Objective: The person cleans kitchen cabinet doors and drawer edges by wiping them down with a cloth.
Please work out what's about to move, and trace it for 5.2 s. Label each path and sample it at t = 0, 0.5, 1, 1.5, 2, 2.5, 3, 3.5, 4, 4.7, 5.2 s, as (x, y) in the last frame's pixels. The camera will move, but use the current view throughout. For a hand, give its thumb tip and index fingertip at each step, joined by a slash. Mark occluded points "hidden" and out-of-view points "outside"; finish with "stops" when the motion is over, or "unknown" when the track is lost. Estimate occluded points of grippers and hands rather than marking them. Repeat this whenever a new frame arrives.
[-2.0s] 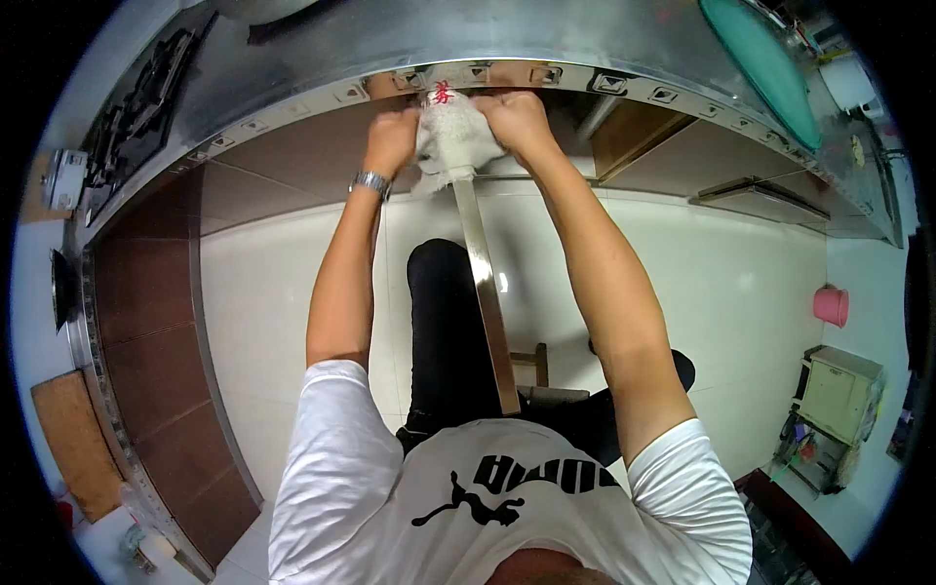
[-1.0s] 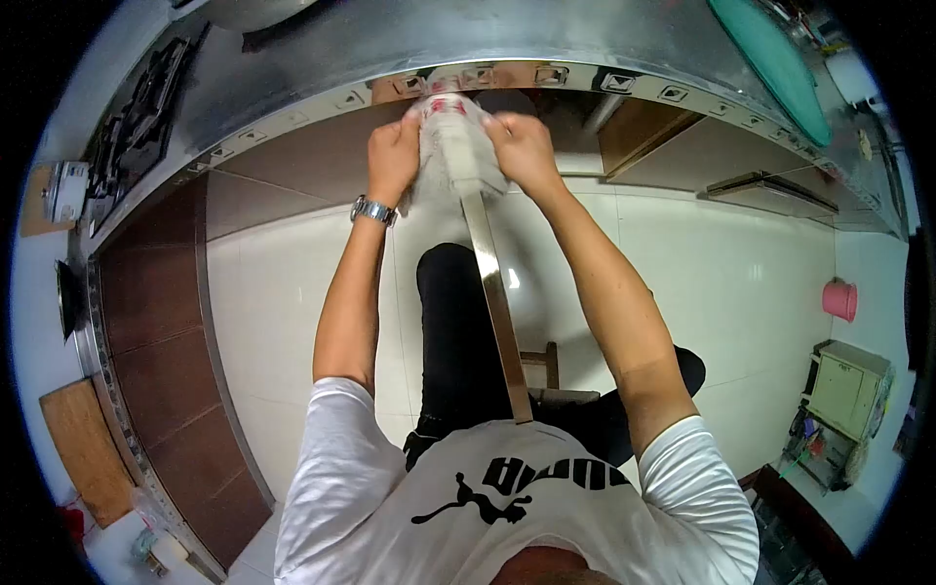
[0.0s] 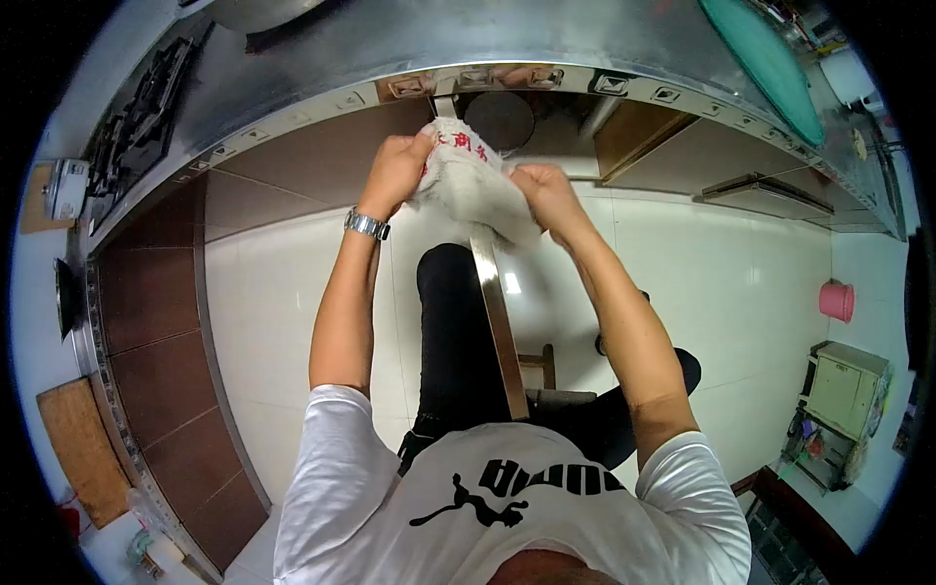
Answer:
white cloth with red characters: (474, 181) (461, 135) (462, 155) (459, 147) (461, 139) (469, 197) (456, 180) (454, 154) (465, 141) (463, 145) (460, 150)
left hand: (430, 131)/(417, 169) (408, 107)/(405, 110) (411, 118)/(399, 139) (422, 133)/(417, 162) (427, 111)/(412, 133) (428, 156)/(422, 194) (431, 116)/(439, 145) (431, 88)/(434, 117) (437, 93)/(448, 117) (437, 103)/(448, 126) (433, 97)/(445, 119)
right hand: (505, 171)/(509, 197) (497, 78)/(512, 76) (501, 111)/(510, 123) (492, 128)/(500, 144) (490, 109)/(494, 123) (523, 158)/(530, 166) (483, 149)/(486, 139) (447, 96)/(468, 118) (467, 93)/(466, 105) (482, 116)/(489, 133) (480, 118)/(485, 134)

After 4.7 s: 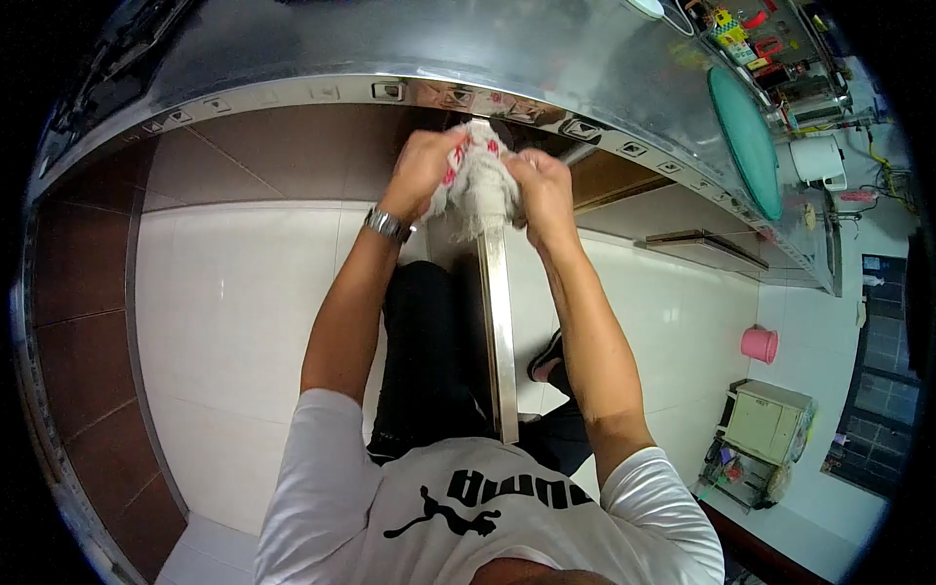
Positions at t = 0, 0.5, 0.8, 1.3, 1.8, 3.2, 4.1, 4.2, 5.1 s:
white cloth with red characters: (478, 180) (473, 184) (475, 171) (479, 176) (467, 169) (468, 260) (480, 310) (485, 402) (492, 379)
left hand: (462, 132)/(465, 157) (459, 125)/(463, 148) (450, 116)/(452, 140) (459, 138)/(455, 168) (450, 118)/(445, 151) (444, 216)/(437, 255) (459, 281)/(437, 306) (467, 374)/(438, 395) (468, 347)/(462, 385)
right hand: (506, 157)/(509, 176) (502, 158)/(504, 175) (498, 147)/(493, 153) (503, 161)/(501, 175) (494, 148)/(481, 163) (508, 238)/(504, 252) (521, 301)/(523, 304) (524, 379)/(529, 383) (483, 284)/(507, 271)

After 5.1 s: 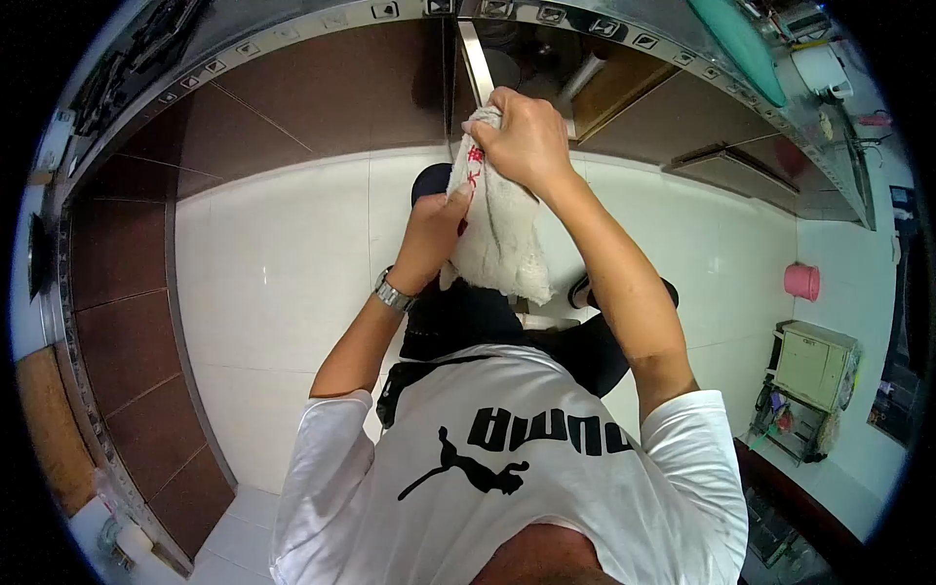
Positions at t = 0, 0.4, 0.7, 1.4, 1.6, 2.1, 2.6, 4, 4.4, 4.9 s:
white cloth with red characters: (497, 219) (507, 237) (490, 196) (503, 245) (486, 199) (500, 255) (507, 253) (510, 224) (511, 227) (517, 235)
left hand: (468, 184)/(469, 229) (483, 229)/(471, 267) (464, 188)/(461, 227) (477, 243)/(458, 277) (458, 188)/(453, 226) (477, 148)/(465, 191) (489, 161)/(478, 180) (495, 178)/(494, 213) (502, 187)/(491, 228) (507, 202)/(490, 240)
right hand: (474, 126)/(497, 119) (513, 171)/(532, 164) (485, 135)/(504, 122) (505, 200)/(520, 191) (482, 114)/(504, 106) (505, 226)/(526, 216) (506, 222)/(525, 211) (506, 149)/(517, 149) (507, 156)/(518, 157) (512, 167)/(524, 168)

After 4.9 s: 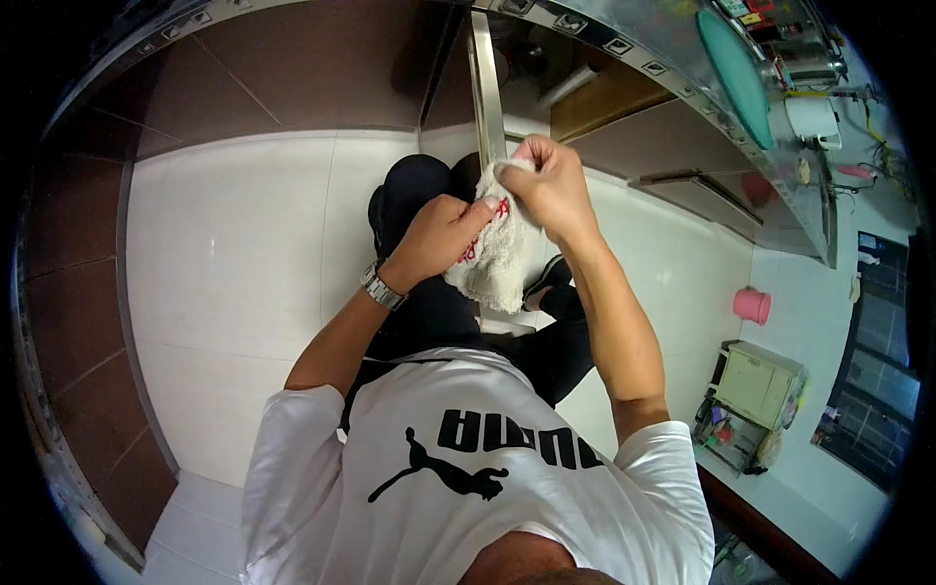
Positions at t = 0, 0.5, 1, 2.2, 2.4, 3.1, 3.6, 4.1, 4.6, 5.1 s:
white cloth with red characters: (499, 240) (499, 221) (495, 231) (496, 230) (489, 230) (493, 220) (497, 204) (514, 205) (515, 221) (502, 186)
left hand: (493, 205)/(468, 242) (485, 191)/(467, 234) (488, 201)/(464, 240) (484, 207)/(459, 246) (475, 201)/(454, 240) (471, 209)/(456, 241) (484, 219)/(464, 247) (509, 251)/(494, 255) (528, 295)/(520, 278) (510, 255)/(503, 249)
right hand: (504, 170)/(517, 174) (499, 145)/(514, 149) (501, 161)/(519, 169) (499, 161)/(517, 169) (496, 165)/(516, 175) (491, 151)/(509, 157) (505, 143)/(509, 128) (514, 151)/(515, 138) (514, 154)/(510, 147) (500, 129)/(499, 118)

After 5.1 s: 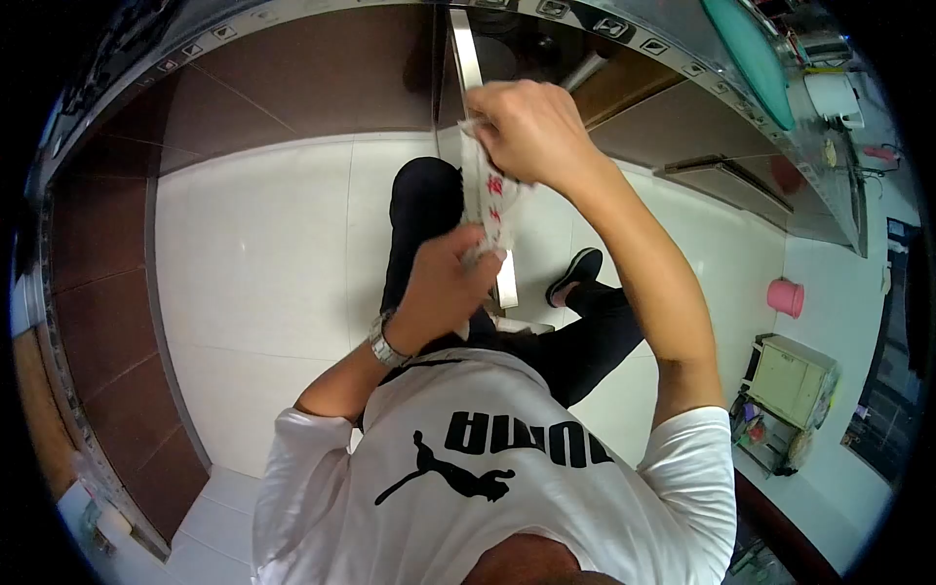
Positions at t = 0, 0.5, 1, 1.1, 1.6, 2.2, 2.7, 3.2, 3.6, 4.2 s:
white cloth with red characters: (491, 190) (512, 263) (512, 217) (507, 183) (500, 288) (523, 181) (470, 45) (460, 52) (478, 137) (510, 244)
left hand: (504, 263)/(499, 256) (489, 286)/(477, 281) (494, 199)/(476, 194) (492, 157)/(472, 154) (485, 281)/(484, 282) (500, 132)/(503, 125) (440, 6)/(441, 8) (425, 11)/(442, 10) (432, 87)/(455, 84) (475, 216)/(513, 204)
right hand: (485, 130)/(483, 118) (536, 257)/(542, 249) (523, 257)/(528, 224) (517, 241)/(520, 208) (543, 302)/(541, 280) (541, 239)/(559, 189) (467, 120)/(503, 60) (466, 126)/(481, 71) (497, 221)/(504, 164) (540, 285)/(540, 239)

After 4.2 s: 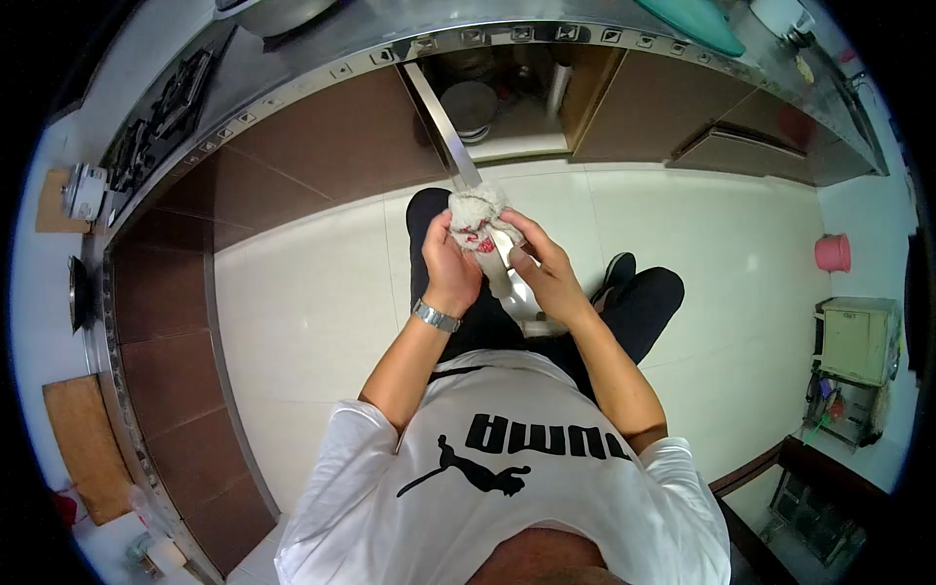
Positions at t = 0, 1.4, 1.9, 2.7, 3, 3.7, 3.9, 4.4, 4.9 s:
white cloth with red characters: (480, 227) (481, 163) (431, 89) (426, 87) (428, 84) (428, 95) (434, 97) (437, 96) (461, 136)
left hand: (446, 211)/(476, 195) (445, 126)/(448, 127) (395, 75)/(398, 70) (373, 62)/(391, 49) (373, 59)/(386, 47) (399, 67)/(417, 64) (417, 66)/(416, 63) (421, 68)/(417, 69) (446, 113)/(444, 119)
right hand: (510, 253)/(506, 217) (544, 224)/(539, 186) (583, 220)/(559, 205) (555, 218)/(528, 203) (578, 217)/(544, 202) (576, 238)/(549, 224) (579, 253)/(557, 239) (593, 269)/(575, 258) (592, 278)/(573, 268)

